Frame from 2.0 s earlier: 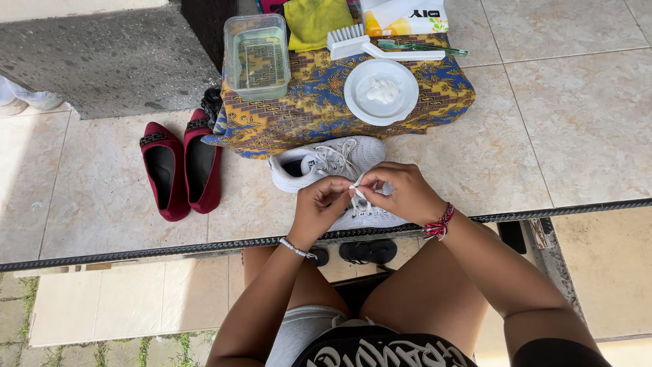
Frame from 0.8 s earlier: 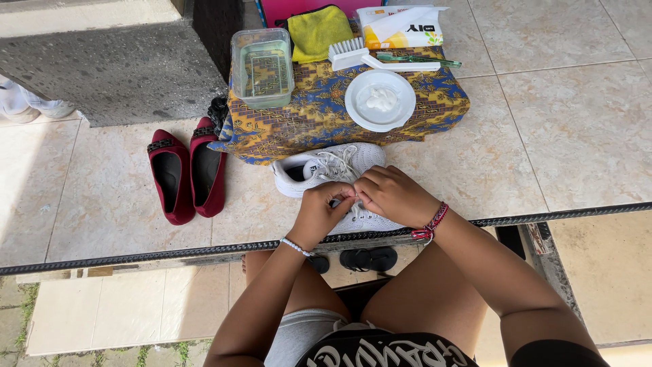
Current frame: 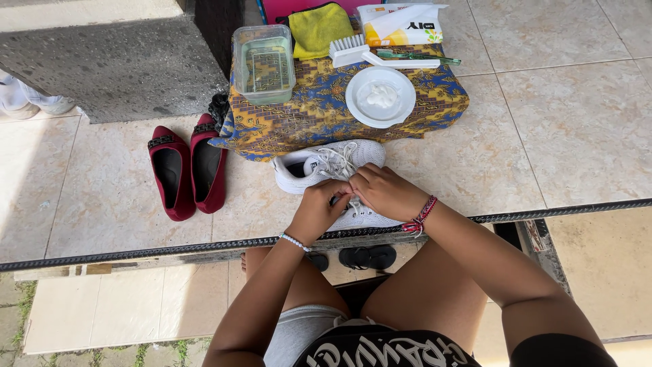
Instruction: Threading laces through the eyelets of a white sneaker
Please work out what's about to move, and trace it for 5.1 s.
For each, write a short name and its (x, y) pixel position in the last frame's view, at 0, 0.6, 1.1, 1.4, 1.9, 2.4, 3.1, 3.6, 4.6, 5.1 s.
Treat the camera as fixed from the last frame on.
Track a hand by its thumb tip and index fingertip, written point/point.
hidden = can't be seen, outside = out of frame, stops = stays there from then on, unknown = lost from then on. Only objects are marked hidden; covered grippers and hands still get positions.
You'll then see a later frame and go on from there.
white knit sneaker with laces: (363, 210) (361, 207) (366, 206) (365, 205) (364, 204) (363, 200) (361, 198) (366, 188) (343, 164) (337, 173)
left hand: (351, 195)/(352, 192) (345, 193)/(347, 189) (354, 190)/(356, 184) (356, 189)/(359, 187) (354, 189)/(355, 192) (365, 180)/(367, 187) (348, 179)/(363, 159) (370, 177)/(382, 171) (364, 161)/(366, 162) (362, 166)/(364, 166)
right hand: (358, 192)/(362, 191) (362, 186)/(362, 186) (370, 185)/(368, 182) (368, 187)/(363, 185) (363, 186)/(363, 186) (372, 167)/(369, 172) (371, 184)/(364, 185) (394, 159)/(374, 155) (375, 157)/(374, 157) (379, 157)/(376, 161)

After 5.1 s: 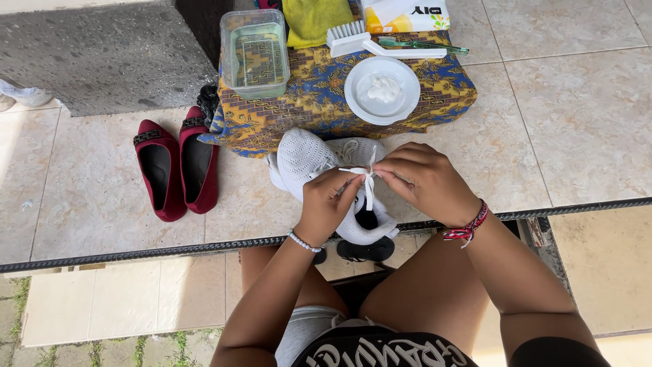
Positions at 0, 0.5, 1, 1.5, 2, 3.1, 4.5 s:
left hand: (362, 176)/(364, 175) (363, 176)/(369, 173) (360, 177)/(366, 173) (365, 182)/(347, 194) (367, 186)/(347, 189) (365, 190)/(339, 191) (362, 191)/(333, 192)
right hand: (381, 168)/(377, 172) (374, 174)/(374, 177) (375, 171)/(371, 172) (378, 179)/(373, 182) (374, 179)/(368, 178) (375, 184)/(372, 189) (373, 188)/(372, 191)

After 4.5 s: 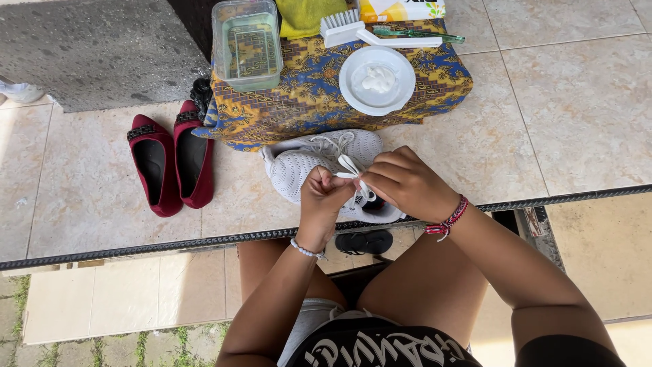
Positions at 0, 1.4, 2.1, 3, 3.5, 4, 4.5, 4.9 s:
left hand: (358, 182)/(329, 184) (360, 182)/(329, 188) (362, 183)/(332, 187) (357, 186)/(331, 189) (368, 192)/(347, 191) (362, 195)/(356, 187) (356, 189)/(359, 186) (358, 173)/(368, 181)
right hand: (368, 178)/(368, 181) (366, 175)/(369, 179) (372, 174)/(370, 171) (369, 177)/(359, 171) (381, 162)/(375, 150) (378, 178)/(380, 182) (395, 157)/(382, 131) (362, 183)/(358, 181)

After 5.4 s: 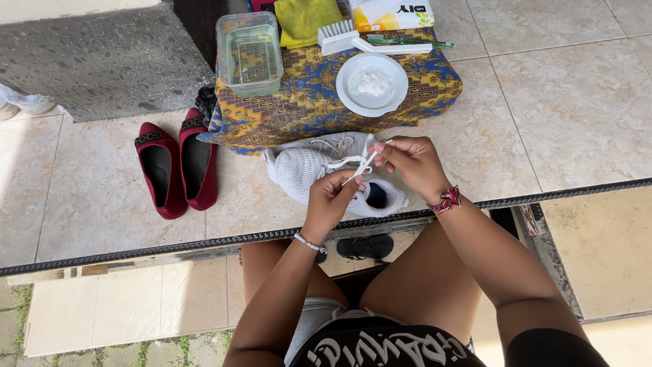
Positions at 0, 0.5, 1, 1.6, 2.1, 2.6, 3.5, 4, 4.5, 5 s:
left hand: (361, 179)/(365, 174) (356, 169)/(354, 172) (350, 171)/(347, 174) (358, 182)/(345, 158) (354, 185)/(348, 175) (363, 189)/(366, 181) (365, 196)/(369, 186) (354, 185)/(360, 179) (356, 174)/(365, 167) (245, 184)/(254, 186)
right hand: (377, 146)/(375, 159) (372, 155)/(364, 164) (357, 177)/(353, 170) (367, 166)/(372, 155) (423, 113)/(441, 116) (382, 153)/(382, 147) (386, 189)/(374, 194) (394, 185)/(364, 182) (389, 162)/(378, 147) (395, 135)/(395, 132)

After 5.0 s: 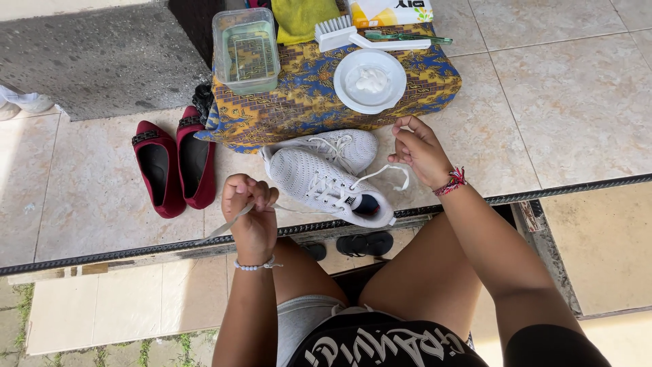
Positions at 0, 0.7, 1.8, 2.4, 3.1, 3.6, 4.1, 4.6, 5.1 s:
white knit sneaker with laces: (328, 187) (322, 195) (328, 154) (320, 157) (306, 158) (304, 157) (320, 152) stops
left hand: (242, 183)/(252, 184) (279, 191)/(280, 199) (326, 187)/(309, 157) (311, 187)/(299, 163) (297, 185)/(292, 164) (294, 185)/(296, 168) (310, 179)/(320, 162) (317, 176)/(318, 162) (308, 169)/(302, 173)
right hand: (393, 132)/(394, 129) (359, 190)/(336, 174) (336, 181)/(334, 177) (354, 187)/(358, 191) (379, 189)/(388, 204) (377, 215)/(396, 216) (338, 177)/(341, 174) (324, 226)/(311, 222) (347, 221)/(316, 204)

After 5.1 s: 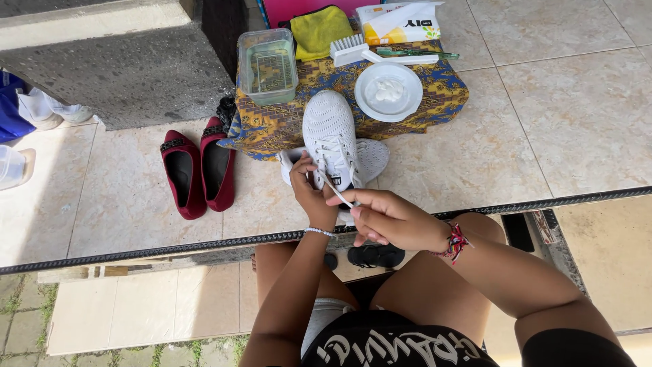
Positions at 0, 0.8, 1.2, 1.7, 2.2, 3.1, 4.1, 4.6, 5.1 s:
white knit sneaker with laces: (332, 149) (333, 156) (334, 156) (345, 168) (350, 168) (338, 160) (339, 163) (330, 159) (331, 158)
left hand: (320, 171)/(314, 173) (326, 183)/(337, 164) (350, 175)/(337, 160) (338, 183)/(330, 185) (333, 179)/(333, 174) (320, 178)/(319, 172) (322, 178)/(320, 174) (314, 177)/(313, 174) (326, 175)/(322, 176)
right hand: (356, 213)/(327, 197) (361, 201)/(361, 184) (360, 212)/(361, 216) (347, 197)/(342, 184) (343, 182)/(343, 183) (365, 146)/(367, 162) (355, 183)/(355, 179) (365, 194)/(367, 185) (341, 169)/(338, 165)

